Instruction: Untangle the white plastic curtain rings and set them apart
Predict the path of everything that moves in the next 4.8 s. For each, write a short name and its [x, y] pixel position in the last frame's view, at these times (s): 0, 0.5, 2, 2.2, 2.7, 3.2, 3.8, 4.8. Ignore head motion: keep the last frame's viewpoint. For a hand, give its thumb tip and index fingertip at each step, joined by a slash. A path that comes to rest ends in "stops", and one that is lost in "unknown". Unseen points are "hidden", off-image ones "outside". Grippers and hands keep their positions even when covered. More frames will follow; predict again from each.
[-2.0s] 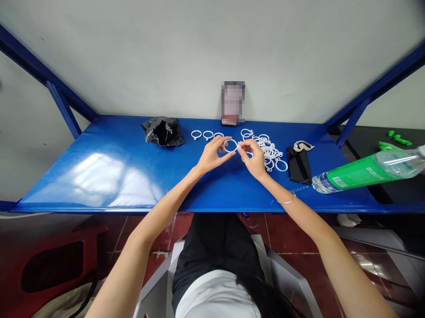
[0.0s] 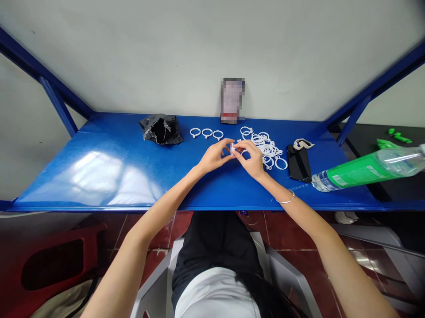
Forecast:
right hand: [233, 151]/[232, 149] [233, 151]/[234, 153] [235, 150]/[234, 149] [236, 148]/[235, 146] [239, 149]/[239, 147] [241, 150]/[240, 148] [241, 150]/[242, 149] [238, 147]/[243, 150]

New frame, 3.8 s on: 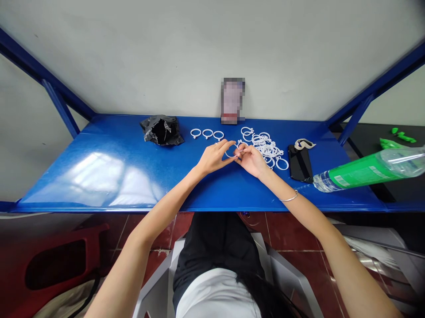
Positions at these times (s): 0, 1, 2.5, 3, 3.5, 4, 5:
left hand: [236, 155]/[235, 144] [238, 157]/[236, 144] [242, 158]/[236, 153] [242, 159]/[236, 154] [240, 158]/[238, 150] [239, 154]/[236, 137] [234, 148]/[234, 138]
right hand: [242, 150]/[243, 150] [239, 148]/[244, 151] [234, 150]/[230, 152] [234, 151]/[230, 154] [233, 152]/[230, 153] [236, 153]/[239, 135] [236, 150]/[235, 152]

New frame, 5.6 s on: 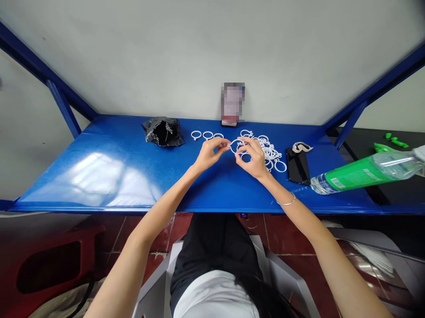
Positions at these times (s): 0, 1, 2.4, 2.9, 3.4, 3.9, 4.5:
left hand: [232, 147]/[231, 145] [226, 147]/[229, 149] [228, 147]/[230, 144] [227, 147]/[229, 147] [225, 147]/[229, 148] [225, 147]/[228, 149] [237, 157]/[234, 154]
right hand: [237, 153]/[237, 155] [231, 155]/[232, 139] [232, 154]/[234, 137] [231, 155]/[232, 139] [230, 155]/[232, 141] [230, 155]/[231, 141] [231, 158]/[228, 146]

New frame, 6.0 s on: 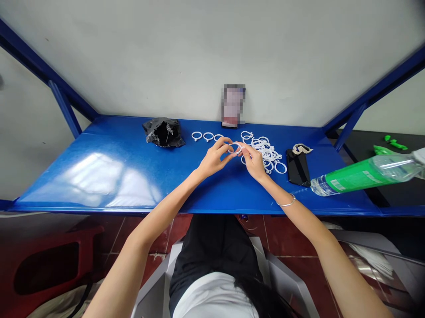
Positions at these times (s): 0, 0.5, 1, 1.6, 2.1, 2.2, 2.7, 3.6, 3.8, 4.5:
left hand: [236, 154]/[233, 153] [238, 156]/[236, 147] [237, 155]/[234, 147] [239, 159]/[234, 138] [239, 159]/[235, 145] stops
right hand: [242, 148]/[233, 144] [242, 148]/[234, 147] [241, 148]/[238, 148] [242, 150]/[238, 149] [239, 152]/[236, 151] [239, 152]/[236, 151] [239, 151]/[237, 152] [241, 151]/[238, 153] [240, 151]/[238, 152] [240, 151]/[238, 149]

